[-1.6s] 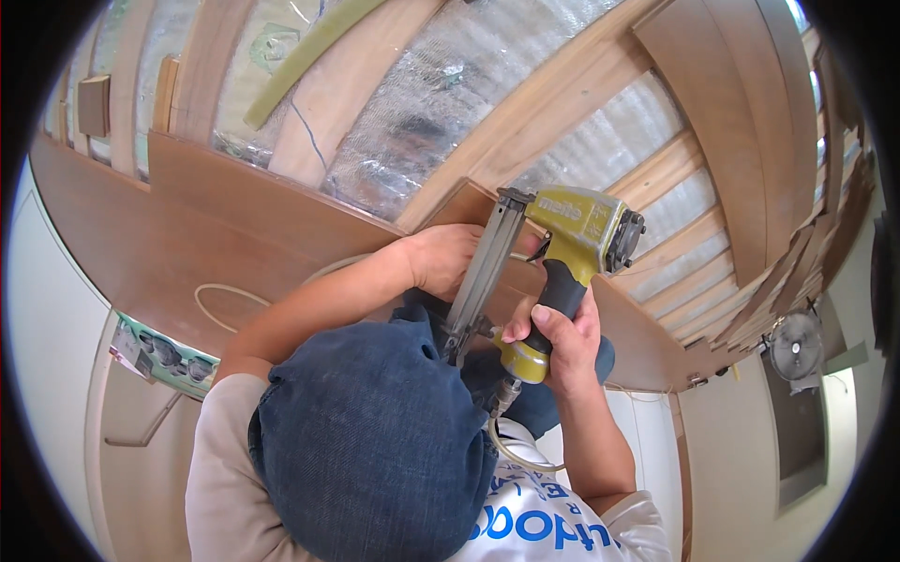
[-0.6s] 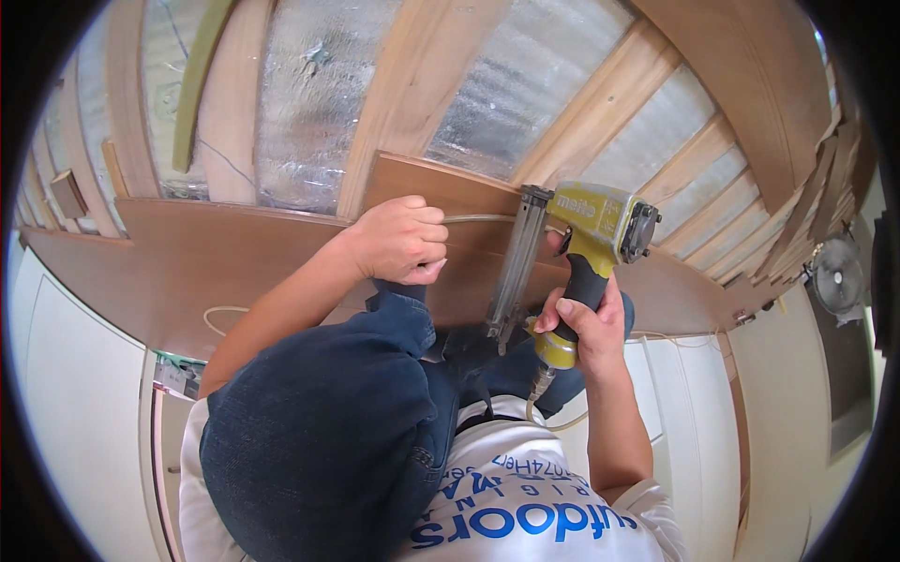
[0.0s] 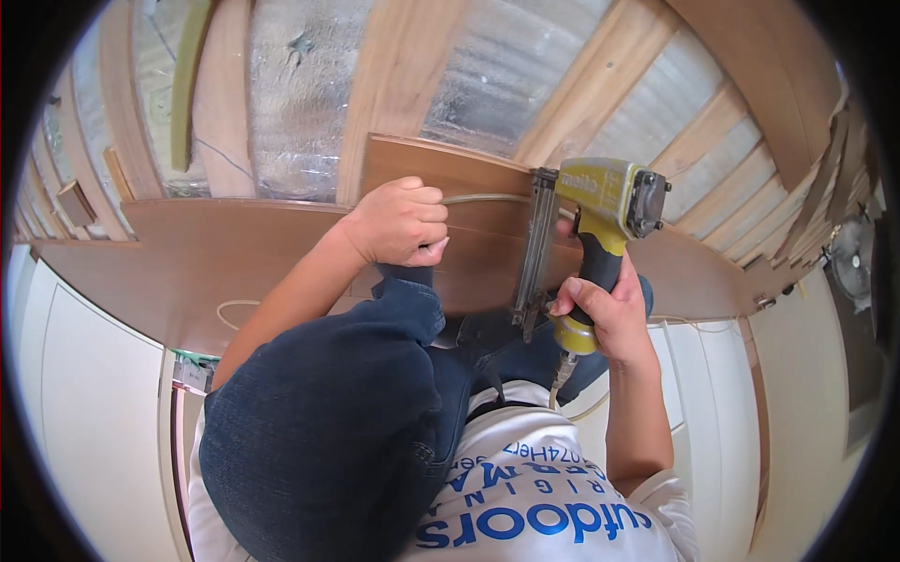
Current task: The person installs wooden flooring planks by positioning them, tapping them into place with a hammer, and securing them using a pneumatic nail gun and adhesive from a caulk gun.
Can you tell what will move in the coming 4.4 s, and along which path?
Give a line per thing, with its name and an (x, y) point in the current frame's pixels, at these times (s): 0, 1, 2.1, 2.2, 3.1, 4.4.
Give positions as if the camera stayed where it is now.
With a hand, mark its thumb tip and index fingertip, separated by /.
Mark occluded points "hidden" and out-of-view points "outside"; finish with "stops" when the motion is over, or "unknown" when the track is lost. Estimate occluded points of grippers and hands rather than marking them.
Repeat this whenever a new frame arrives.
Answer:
yellow pneumatic nail gun: (599, 222) (623, 227) (633, 337) (638, 333) (659, 262) (711, 285)
left hand: (441, 242)/(424, 240) (448, 237)/(431, 237) (505, 288)/(494, 274) (537, 306)/(514, 299) (561, 170)/(575, 162) (626, 259)/(630, 255)
right hand: (571, 286)/(578, 231) (600, 286)/(605, 240) (627, 350)/(630, 327) (628, 347)/(629, 326) (641, 300)/(645, 256) (695, 311)/(698, 282)

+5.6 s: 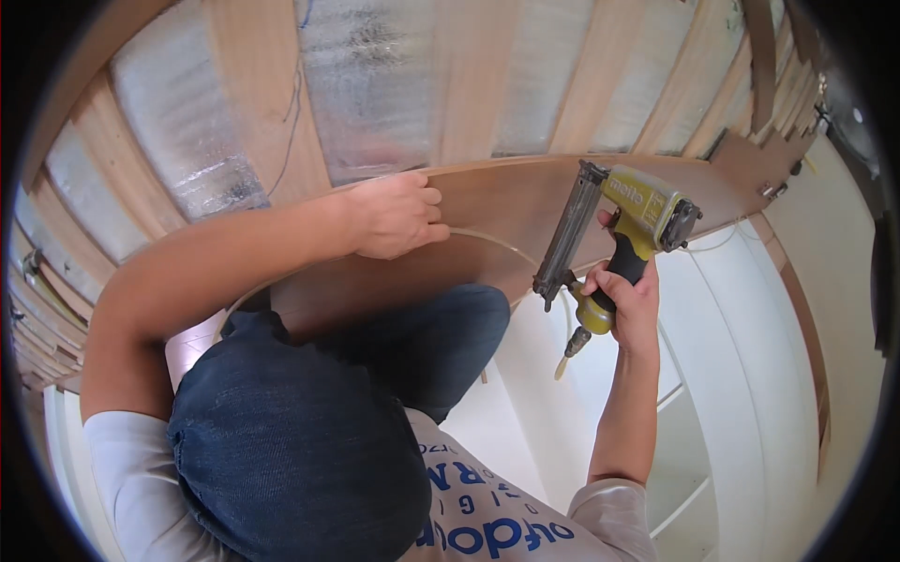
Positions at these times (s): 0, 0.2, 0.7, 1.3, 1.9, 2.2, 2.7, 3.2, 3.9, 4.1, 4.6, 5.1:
yellow pneumatic nail gun: (631, 228) (633, 206) (636, 197) (642, 197) (324, 163) (51, 305) (75, 247) (72, 240) stops
claw hammer with green handle: (53, 285) (53, 285) (53, 285) (53, 285) (53, 285) (53, 285) (53, 285) (47, 293) hidden (129, 158) (504, 43) (680, 26)
left hand: (420, 241)/(422, 235) (474, 231)/(480, 225) (463, 230)/(468, 226) (459, 222)/(465, 215) (178, 196)/(165, 140) unknown
right hand: (598, 276)/(604, 225) (617, 256)/(615, 209) (626, 248)/(618, 208) (628, 250)/(627, 211) (303, 294)/(322, 184) (385, 292)/(399, 246) (406, 312)/(417, 283) (476, 357)/(485, 349) (457, 320)/(494, 309) (462, 329)/(497, 319) (469, 333)/(498, 322) (558, 234)/(585, 227)

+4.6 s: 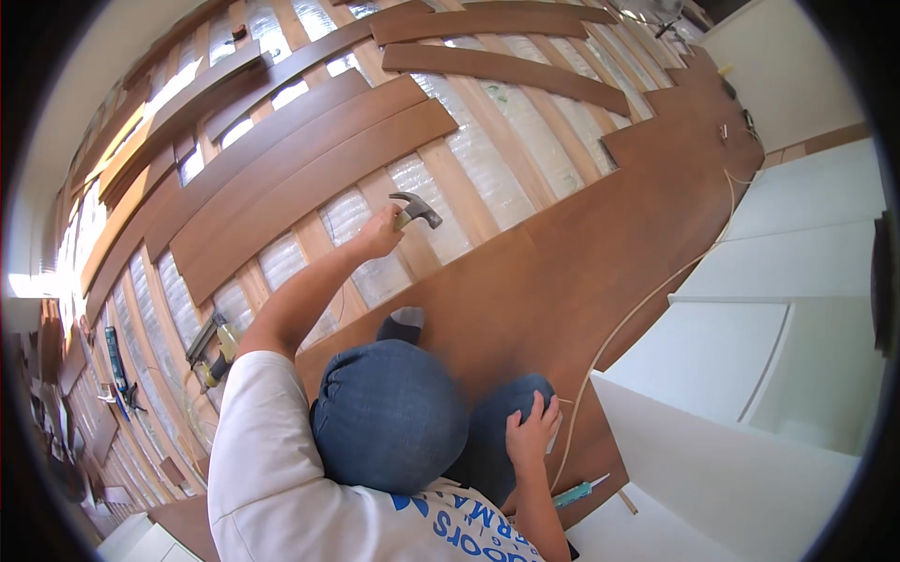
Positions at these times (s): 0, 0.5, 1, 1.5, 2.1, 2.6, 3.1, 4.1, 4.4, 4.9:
claw hammer with green handle: (402, 216) (480, 138) stops
brown wooden flooring plank: (312, 187) (312, 187) (312, 187) (325, 186) (341, 165) (463, 185) (472, 208) (483, 219) stops
left hand: (401, 232)/(398, 212) (478, 144)/(482, 133) (345, 196)/(322, 160) (335, 212)/(320, 169) (277, 210)/(287, 191) (438, 202)/(442, 183) (367, 219)/(355, 198) (316, 321)/(308, 317) (348, 371)/(343, 369) (363, 353)/(358, 349)
right hand: (517, 412)/(537, 391) (532, 298)/(550, 282) (548, 233)/(564, 223) (549, 232)/(565, 221) (543, 226)/(560, 216) (537, 232)/(556, 221) (541, 227)/(559, 217) (544, 232)/(559, 219) (557, 307)/(559, 284) (598, 390)/(592, 386)

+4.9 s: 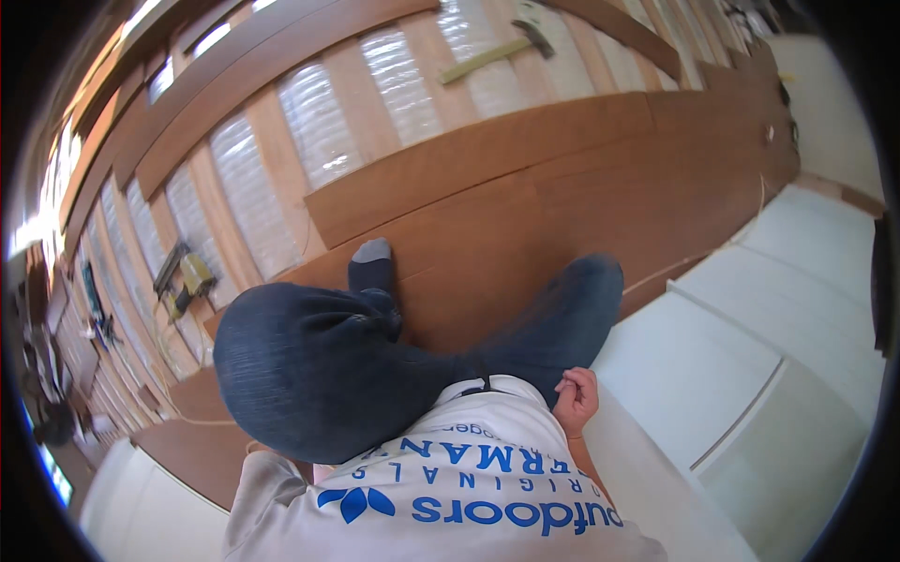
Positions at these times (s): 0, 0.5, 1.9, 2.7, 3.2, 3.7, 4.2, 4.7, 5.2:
brown wooden flooring plank: (471, 157) (471, 157) (471, 157) (471, 157) (471, 157) (480, 163) (419, 143) (398, 145) (425, 66)
teal caulk gun with adhesive tube: (524, 463) (524, 463) (641, 379) (546, 82) (561, 49) (613, 59) (739, 97) (708, 127) (744, 119)
left hand: (327, 294)/(322, 289) (299, 211)/(297, 212) (562, 249)/(571, 243) outside/(492, 15) (461, 7)/(491, 20) (476, 149)/(451, 133) (383, 133)/(356, 149) (475, 145)/(473, 95) (457, 98)/(472, 19)
right hand: (569, 377)/(564, 373) (505, 482)/(511, 485) (647, 401)/(655, 355) (602, 133)/(576, 133) (654, 78)/(611, 71) (688, 144)/(668, 112) (780, 243)/(777, 185) (762, 228)/(752, 182) (789, 250)/(791, 202)

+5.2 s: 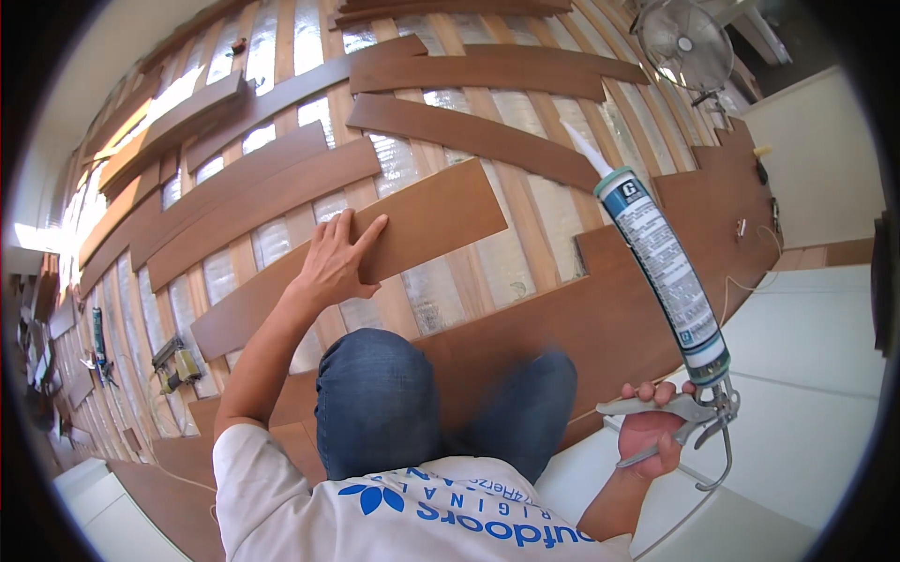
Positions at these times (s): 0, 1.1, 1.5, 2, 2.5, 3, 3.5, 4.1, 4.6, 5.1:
brown wooden flooring plank: (359, 250) (227, 258) (224, 262) (219, 267) (179, 268) (139, 278) (61, 391) (87, 309) (59, 274) (54, 259)
teal caulk gun with adhesive tube: (668, 278) (588, 327) (578, 340) (604, 365) (621, 392) (569, 403) (673, 317) (681, 283) (461, 112) hidden
left hand: (372, 286)/(384, 216) (252, 347)/(179, 291) (250, 352)/(176, 294) (253, 355)/(166, 301) (231, 354)/(139, 314) (210, 355)/(112, 325) unknown
right hand: (666, 442)/(689, 384) (647, 502)/(643, 464) (639, 511)/(628, 483) (666, 517)/(647, 498) (687, 510)/(670, 494) (693, 524)/(667, 491) (702, 535)/(681, 451) (676, 481)/(694, 434) (632, 507)/(647, 436) (592, 538)/(518, 474)

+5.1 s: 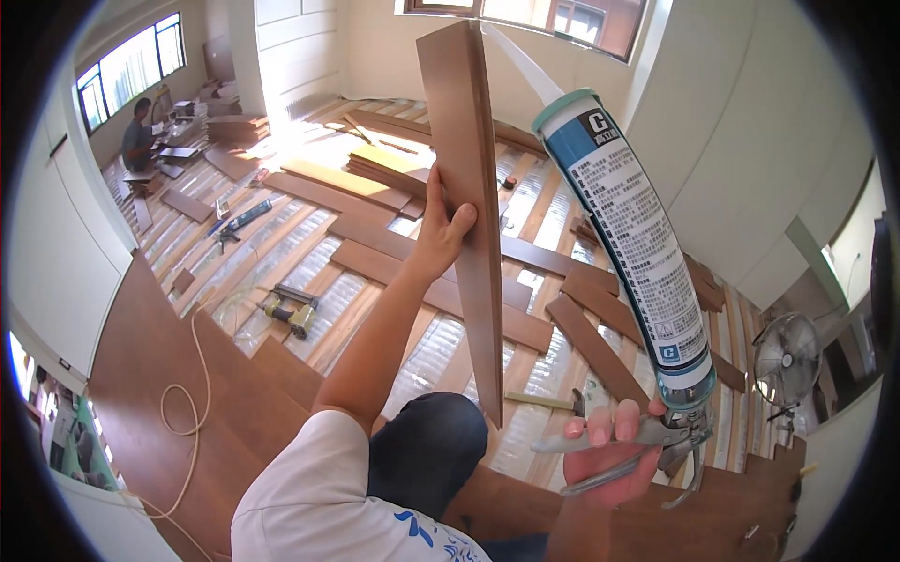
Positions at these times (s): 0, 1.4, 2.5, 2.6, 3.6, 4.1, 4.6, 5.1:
brown wooden flooring plank: (472, 204) (461, 214) (403, 236) (400, 235) (341, 265) (342, 285) (343, 292) (370, 279)
teal caulk gun with adhesive tube: (640, 246) (565, 325) (526, 401) (525, 403) (523, 439) (530, 452) (537, 454) (542, 443)
left hand: (474, 204)/(441, 161) (453, 198)/(432, 164) (365, 171)/(393, 183) (360, 171)/(388, 181) (305, 166)/(322, 183) (294, 178)/(308, 194) (281, 184)/(306, 204) (315, 182)/(334, 182)
right hand: (659, 455)/(660, 399) (605, 448)/(592, 426) (575, 464)/(561, 454) (574, 464)/(561, 454) (572, 481)/(558, 477) (573, 490)/(561, 488) (574, 494)/(562, 489) (537, 516)/(545, 488)

